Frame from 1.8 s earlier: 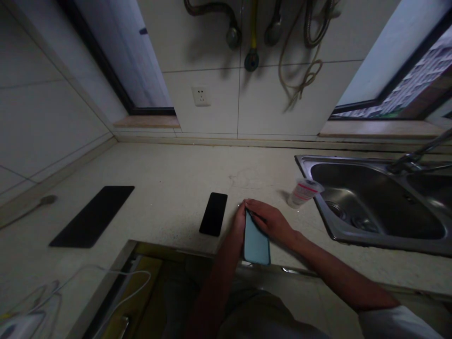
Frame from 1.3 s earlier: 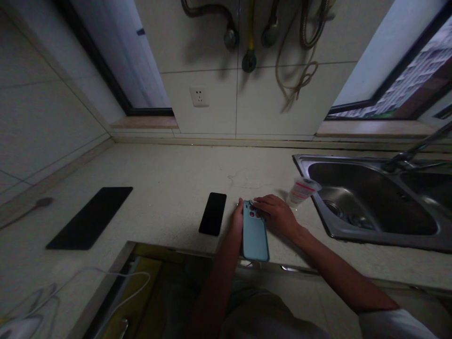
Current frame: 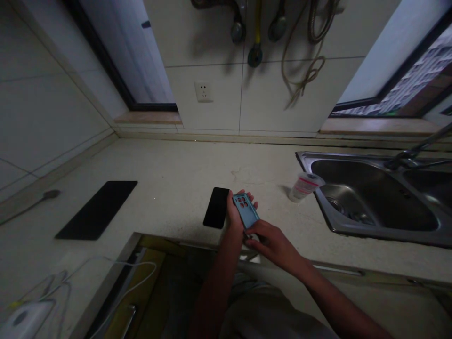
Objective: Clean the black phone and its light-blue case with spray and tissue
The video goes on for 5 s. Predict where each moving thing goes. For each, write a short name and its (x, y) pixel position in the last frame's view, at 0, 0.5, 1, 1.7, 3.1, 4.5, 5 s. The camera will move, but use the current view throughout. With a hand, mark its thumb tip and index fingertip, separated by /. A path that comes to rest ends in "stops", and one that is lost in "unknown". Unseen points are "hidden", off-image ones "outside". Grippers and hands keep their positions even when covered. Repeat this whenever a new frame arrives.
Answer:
light-blue cartoon phone case: (246, 213) (259, 206) (253, 208) (260, 215) (247, 207) (256, 217) (256, 217)
small white tissue wad: (252, 239) (273, 221) (270, 212) (263, 186) (254, 223) (252, 193) (258, 195)
left hand: (231, 192)/(243, 192) (252, 194)/(257, 196) (249, 194)/(250, 184) (267, 208)/(261, 197) (224, 192)/(241, 188) (242, 192)/(254, 193) (243, 193)/(259, 190)
right hand: (247, 240)/(245, 236) (271, 219)/(271, 215) (273, 214)/(273, 211) (264, 186)/(262, 186) (268, 248)/(252, 248) (259, 203)/(253, 200) (262, 213)/(256, 201)

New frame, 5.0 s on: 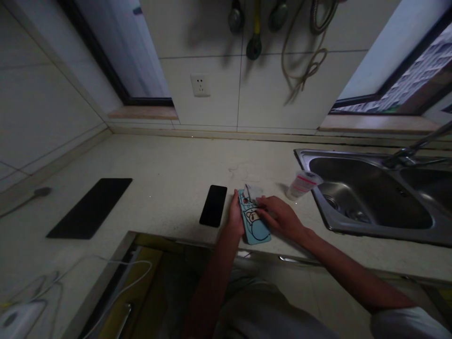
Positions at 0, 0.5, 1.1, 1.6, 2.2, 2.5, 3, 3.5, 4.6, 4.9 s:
small white tissue wad: (255, 194) (253, 196) (245, 215) (255, 227) (252, 208) (258, 229) (243, 216) (255, 211) (253, 200) (251, 224)
left hand: (240, 191)/(257, 188) (238, 190)/(254, 187) (237, 192)/(255, 188) (230, 192)/(248, 190) (230, 192)/(248, 188) (228, 192)/(245, 190) (233, 191)/(250, 188) stops
right hand: (259, 212)/(253, 199) (258, 204)/(250, 201) (252, 220)/(246, 216) (258, 230)/(253, 228) (254, 213)/(250, 210) (263, 233)/(256, 230) (249, 218)/(244, 218) (257, 215)/(256, 215) (256, 206)/(252, 204) (255, 228)/(251, 229)

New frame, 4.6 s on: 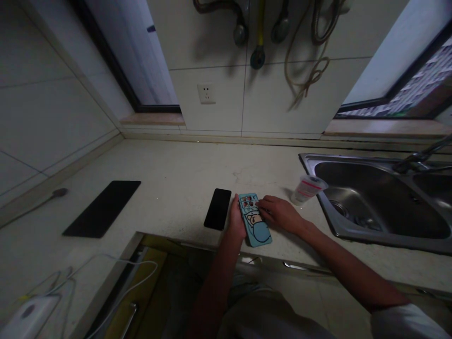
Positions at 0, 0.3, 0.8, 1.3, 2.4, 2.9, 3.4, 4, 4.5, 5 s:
light-blue cartoon phone case: (254, 219) (253, 218) (256, 220) (256, 219) (259, 224) (258, 223) (252, 223) (275, 209) (283, 209) (283, 209)
black phone with white back: (218, 209) (218, 209) (218, 209) (218, 209) (218, 209) (218, 209) (218, 209) (218, 209) (223, 208) (234, 205)
small white tissue wad: (257, 204) (255, 228) (256, 196) (250, 206) (254, 205) (257, 203) (270, 202) hidden hidden (287, 199)
left hand: (240, 193)/(254, 194) (239, 196)/(256, 195) (243, 195)/(254, 197) (244, 194)/(257, 196) (244, 194)/(258, 195) (244, 194)/(258, 196) (243, 192)/(253, 198) (244, 198)/(237, 188) (230, 206)/(215, 191) (234, 192)/(235, 190)
right hand: (260, 210)/(256, 208) (259, 232)/(255, 233) (260, 201)/(255, 198) (254, 213)/(248, 211) (257, 211)/(253, 209) (260, 207)/(257, 207) (270, 204)/(265, 201) (280, 209)/(288, 218) (288, 211)/(289, 213) (286, 200)/(281, 189)

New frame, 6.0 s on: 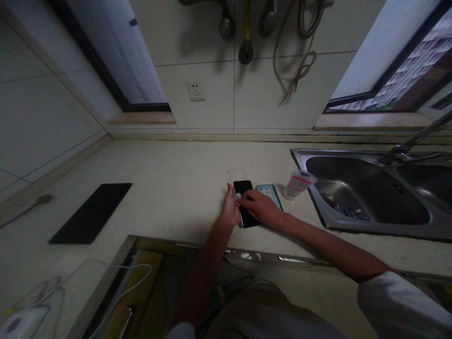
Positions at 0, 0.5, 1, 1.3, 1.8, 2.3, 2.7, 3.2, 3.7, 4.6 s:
black phone with white back: (246, 204) (244, 202) (246, 209) (243, 203) (242, 205) (245, 207) (241, 203) (239, 203) (237, 202) (244, 208)
small white tissue wad: (238, 198) (243, 222) (237, 193) (242, 222) (239, 206) (247, 197) (236, 220) (248, 223) (240, 222) (249, 185)
left hand: (232, 183)/(254, 186) (230, 185)/(248, 185) (233, 186)/(251, 186) (229, 186)/(246, 184) (228, 187)/(247, 185) (230, 187)/(249, 187) (227, 187)/(243, 185) (222, 189)/(240, 185) (219, 190)/(235, 185) (231, 188)/(247, 188)
right hand: (243, 206)/(236, 203) (250, 227)/(243, 227) (243, 200)/(236, 198) (247, 228)/(243, 226) (248, 212)/(240, 210) (254, 205)/(244, 200) (241, 225)/(236, 223) (252, 230)/(249, 228) (243, 225)/(245, 227) (248, 187)/(246, 183)

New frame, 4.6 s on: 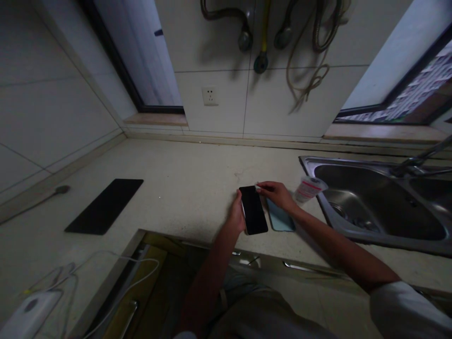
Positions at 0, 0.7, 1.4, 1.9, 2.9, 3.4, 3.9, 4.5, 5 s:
black phone with white back: (253, 210) (253, 215) (248, 205) (249, 206) (239, 208) (240, 211) (239, 211) (242, 213) (240, 209)
small white tissue wad: (258, 188) (235, 196) (247, 227) (258, 201) (243, 198) (240, 187) (240, 204) (243, 188) (238, 221)
left hand: (240, 190)/(255, 191) (229, 190)/(251, 189) (226, 190)/(247, 188) (233, 189)/(253, 188) (234, 190)/(242, 188) (235, 187)/(244, 188) (233, 187)/(249, 187) (239, 189)/(248, 191) (229, 187)/(246, 189)
right hand: (257, 190)/(255, 186) (243, 203)/(234, 205) (260, 238)/(248, 239) (269, 212)/(258, 208) (244, 199)/(238, 196) (243, 188)/(238, 188) (244, 210)/(237, 206) (247, 190)/(240, 190) (243, 228)/(234, 226)

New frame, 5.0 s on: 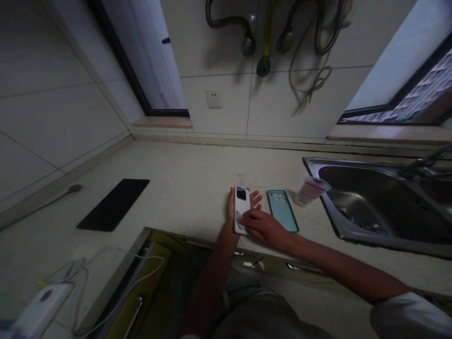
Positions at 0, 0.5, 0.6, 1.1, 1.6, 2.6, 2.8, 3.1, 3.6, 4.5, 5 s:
black phone with white back: (242, 209) (243, 210) (244, 210) (245, 206) (255, 208) (259, 212) (255, 207) stops
small white tissue wad: (240, 220) (244, 228) (245, 220) (254, 220) (269, 210) (247, 188) (243, 203) (250, 215) (263, 205) (266, 217) (262, 217)
left hand: (232, 187)/(249, 190) (235, 188)/(249, 192) (236, 188)/(249, 193) (237, 186)/(244, 196) (246, 192)/(252, 190) (239, 189)/(255, 189) (236, 189)/(253, 191) (236, 189)/(251, 186) (239, 190)/(255, 190) stops
right hand: (246, 227)/(237, 225) (252, 232)/(241, 230) (251, 225)/(241, 222) (254, 226)/(248, 213) (269, 214)/(265, 208) (252, 195)/(247, 193) (248, 212)/(241, 211) (258, 230)/(248, 227) (273, 214)/(261, 210) (272, 223)/(268, 223) (267, 225)/(265, 224)

